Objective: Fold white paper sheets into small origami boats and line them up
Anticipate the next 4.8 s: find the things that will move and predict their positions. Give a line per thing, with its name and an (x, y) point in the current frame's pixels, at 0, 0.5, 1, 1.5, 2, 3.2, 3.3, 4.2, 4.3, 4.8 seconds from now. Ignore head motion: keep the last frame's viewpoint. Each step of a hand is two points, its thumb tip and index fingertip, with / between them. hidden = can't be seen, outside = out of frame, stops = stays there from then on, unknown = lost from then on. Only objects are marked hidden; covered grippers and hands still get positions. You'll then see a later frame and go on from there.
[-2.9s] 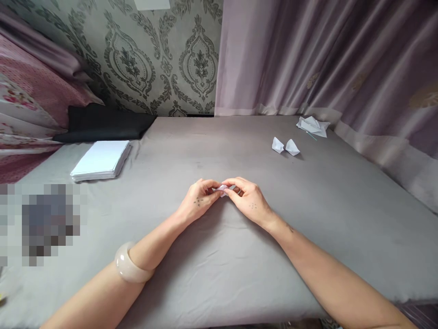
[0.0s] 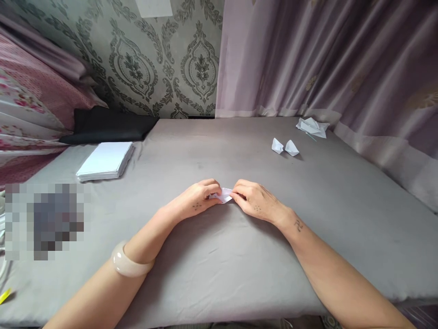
white origami paper boat: (225, 196) (227, 194) (227, 193) (224, 193) (225, 194) (224, 197) (223, 198) (225, 186) (224, 184) (219, 189)
left hand: (221, 199)/(219, 202) (223, 199)/(219, 203) (223, 190)/(225, 195) (220, 198)/(220, 196) (221, 197)/(225, 200) (220, 192)/(223, 196) (219, 192)/(223, 196) (212, 174)/(210, 176) (218, 180)/(216, 177) (221, 191)/(228, 186)
right hand: (233, 194)/(233, 201) (234, 193)/(232, 199) (235, 194)/(230, 196) (229, 190)/(229, 197) (228, 190)/(228, 195) (228, 191)/(225, 194) (228, 191)/(225, 195) (229, 188)/(228, 191) (230, 187)/(229, 189) (225, 190)/(224, 192)

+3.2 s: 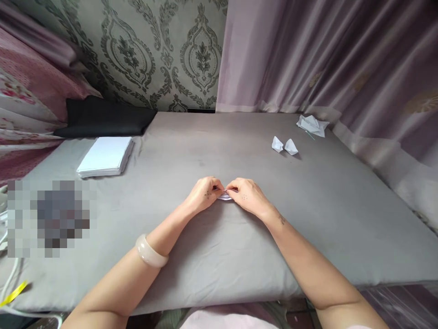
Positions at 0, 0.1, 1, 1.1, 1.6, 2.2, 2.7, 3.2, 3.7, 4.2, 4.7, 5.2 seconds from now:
white origami paper boat: (225, 196) (225, 195) (226, 185) (226, 184) (222, 188) (222, 190) (223, 188) (225, 191) (220, 191) (225, 187) (219, 187) (217, 185)
left hand: (222, 191)/(224, 194) (220, 190)/(224, 194) (215, 174)/(212, 175) (221, 180)/(218, 176) (223, 190)/(230, 185) (221, 188)/(221, 192) (218, 188)/(220, 191) (224, 188)/(223, 192) (222, 188)/(222, 188) (223, 188)/(220, 177) (214, 183)/(219, 185) (212, 183)/(220, 183)
right hand: (229, 190)/(226, 192) (229, 190)/(226, 193) (231, 187)/(229, 189) (231, 186)/(230, 187) (227, 189)/(226, 190) (224, 188)/(222, 193) (224, 186)/(222, 191) (224, 187)/(223, 191) (224, 183)/(221, 180) (231, 184)/(229, 184) (225, 189)/(217, 185) (223, 188)/(222, 195)

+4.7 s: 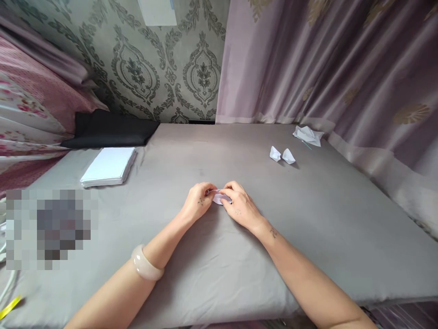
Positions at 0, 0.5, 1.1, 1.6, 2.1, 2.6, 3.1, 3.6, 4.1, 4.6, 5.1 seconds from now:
white origami paper boat: (219, 196) (217, 194) (216, 195) (223, 198) (223, 195) (264, 153) stops
left hand: (214, 192)/(218, 194) (212, 192)/(220, 192) (219, 200)/(221, 193) (219, 204)/(222, 198) (220, 202)/(224, 194) (216, 193)/(217, 183) (216, 193)/(218, 184) (215, 193)/(217, 184) (198, 188)/(201, 189) (108, 167)/(104, 163) (122, 168)/(109, 173)
right hand: (225, 198)/(217, 194) (223, 197)/(221, 204) (222, 198)/(218, 198) (230, 202)/(225, 205) (229, 200)/(226, 203) (266, 160)/(264, 161) (268, 160)/(265, 160) (268, 160)/(267, 156) (240, 194)/(237, 192) stops

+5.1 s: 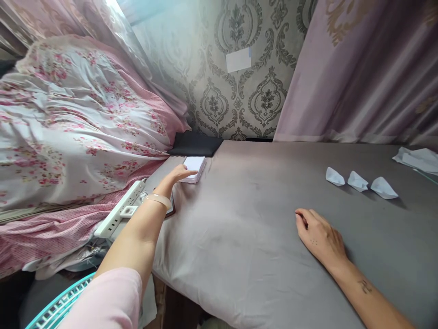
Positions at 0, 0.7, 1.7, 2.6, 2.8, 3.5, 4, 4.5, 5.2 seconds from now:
white paper sheet: (194, 166) (194, 166) (195, 166) (228, 179) (238, 183) (282, 217) (278, 213) (276, 209) (274, 208)
right hand: (299, 217)/(296, 215) (299, 217)/(296, 215) (300, 217)/(296, 215) (301, 217)/(296, 215) (299, 218)/(293, 207) (299, 228)/(280, 219) (290, 230)/(283, 231) (286, 212)/(286, 221) (286, 211)/(289, 218)

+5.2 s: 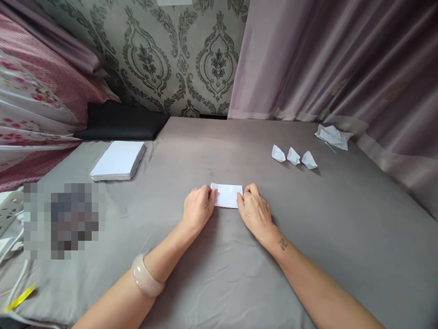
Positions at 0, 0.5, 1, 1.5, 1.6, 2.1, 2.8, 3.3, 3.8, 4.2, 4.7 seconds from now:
white paper sheet: (227, 196) (226, 196) (228, 196) (225, 196) (225, 196) (227, 196) (230, 189) (228, 187) (225, 187) stops
left hand: (214, 191)/(211, 198) (214, 191)/(211, 199) (217, 192)/(217, 193) (220, 223)/(224, 201) (218, 223)/(222, 202) (214, 214)/(216, 204) (224, 201)/(229, 201) (226, 199)/(228, 199) (223, 197)/(223, 199) (222, 194)/(221, 196) (221, 193)/(219, 197)
right hand: (239, 194)/(241, 199) (239, 194)/(242, 200) (237, 195)/(233, 193) (219, 225)/(220, 200) (220, 227)/(221, 200) (241, 216)/(236, 202) (235, 208)/(234, 206) (236, 204)/(233, 197) (236, 199)/(233, 200) (235, 190)/(235, 197) (236, 191)/(237, 198)

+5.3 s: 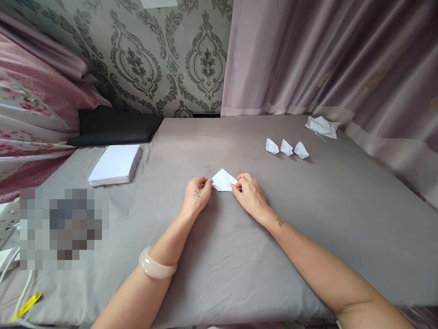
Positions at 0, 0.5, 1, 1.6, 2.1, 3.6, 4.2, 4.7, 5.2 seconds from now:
white paper sheet: (223, 181) (223, 181) (225, 181) (226, 182) (222, 190) (229, 185) stops
left hand: (213, 181)/(214, 187) (221, 187)/(219, 192) (222, 195)/(226, 195) (212, 182)/(215, 180) (216, 202)/(218, 196) (227, 194)/(224, 198) (223, 191)/(221, 197) stops
right hand: (234, 185)/(236, 190) (233, 186)/(236, 191) (225, 204)/(224, 192) (224, 200)/(232, 191) (225, 201)/(226, 191) (237, 197)/(233, 197) (236, 191)/(235, 195) (236, 192)/(235, 193) (236, 192)/(229, 190)

